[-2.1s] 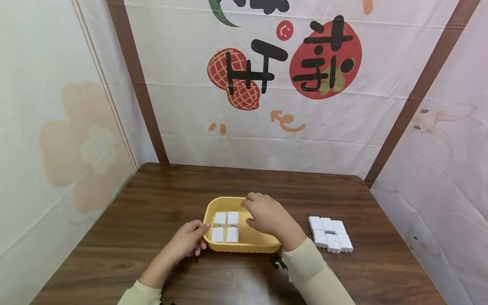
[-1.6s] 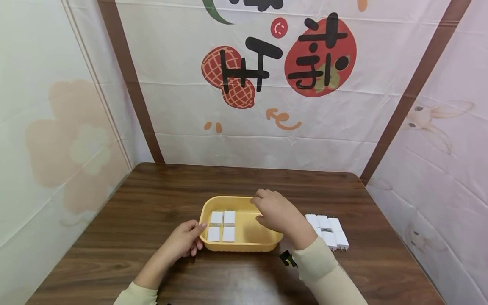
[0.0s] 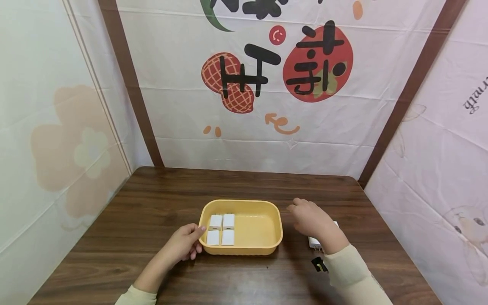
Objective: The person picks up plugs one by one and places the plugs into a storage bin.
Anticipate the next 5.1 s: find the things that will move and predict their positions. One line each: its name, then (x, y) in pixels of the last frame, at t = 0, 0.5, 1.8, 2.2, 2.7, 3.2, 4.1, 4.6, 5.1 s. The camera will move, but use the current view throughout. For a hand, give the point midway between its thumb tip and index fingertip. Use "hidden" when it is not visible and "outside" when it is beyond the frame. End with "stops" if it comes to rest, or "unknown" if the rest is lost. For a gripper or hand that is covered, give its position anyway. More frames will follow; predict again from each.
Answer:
white plug: hidden hidden (308, 224) (307, 223) (306, 223) (305, 222) (304, 222) (301, 217) (295, 216)
right hand: (282, 218) (288, 219) (299, 221) (297, 222) (296, 221) (295, 222) (293, 221) (291, 216) (285, 215)

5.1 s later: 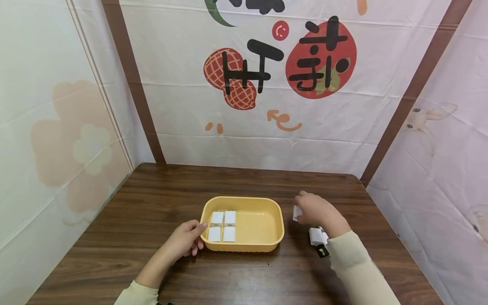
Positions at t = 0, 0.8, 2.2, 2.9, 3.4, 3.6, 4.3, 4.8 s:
white plug: (297, 213) (285, 209) (271, 209) (262, 209) (255, 211) (253, 212) (247, 216) (245, 218)
right hand: (287, 212) (275, 209) (261, 210) (251, 210) (246, 212) (244, 213) (239, 216) (237, 219)

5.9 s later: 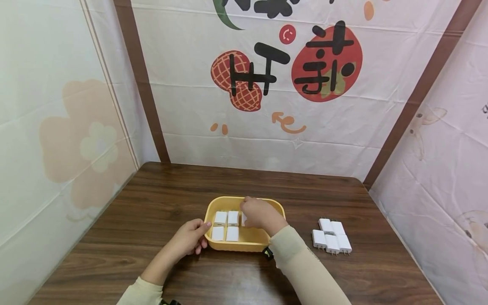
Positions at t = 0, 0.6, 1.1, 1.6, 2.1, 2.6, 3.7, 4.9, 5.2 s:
right hand: (235, 217) (234, 218) (234, 217) (234, 217) (234, 217) (233, 215) (239, 215) (258, 221) (263, 222)

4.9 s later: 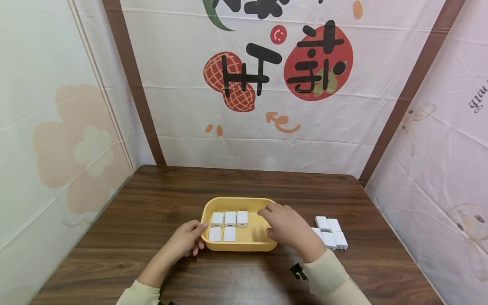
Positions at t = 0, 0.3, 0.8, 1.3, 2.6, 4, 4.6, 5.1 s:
white plug: (316, 232) hidden hidden hidden (312, 236) (313, 236) (310, 233) (305, 231)
right hand: (254, 221) (258, 221) (267, 222) (276, 227) (299, 232) (303, 235) (301, 233) (295, 231)

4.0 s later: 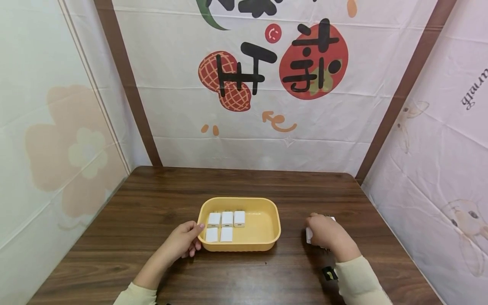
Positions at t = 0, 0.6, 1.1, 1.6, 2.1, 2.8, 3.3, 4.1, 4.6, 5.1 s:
white plug: (310, 235) (307, 232) (301, 230) (293, 232) (285, 233) (267, 231) (259, 230) (251, 226) (245, 227) (242, 229)
right hand: (300, 234) (298, 232) (292, 230) (283, 231) (274, 232) (256, 228) (249, 227) (237, 225) (235, 227) (231, 228)

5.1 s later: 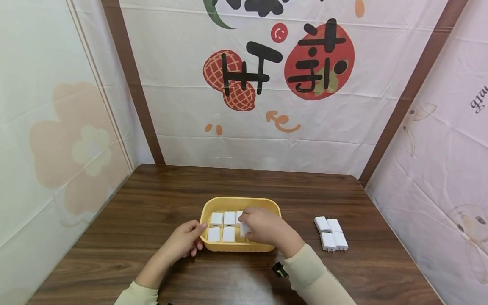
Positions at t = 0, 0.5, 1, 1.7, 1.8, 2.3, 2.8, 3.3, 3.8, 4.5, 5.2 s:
right hand: (233, 228) (229, 233) (228, 234) (229, 235) (229, 235) (228, 235) (229, 233) (227, 234) (229, 233) (236, 227) (250, 219)

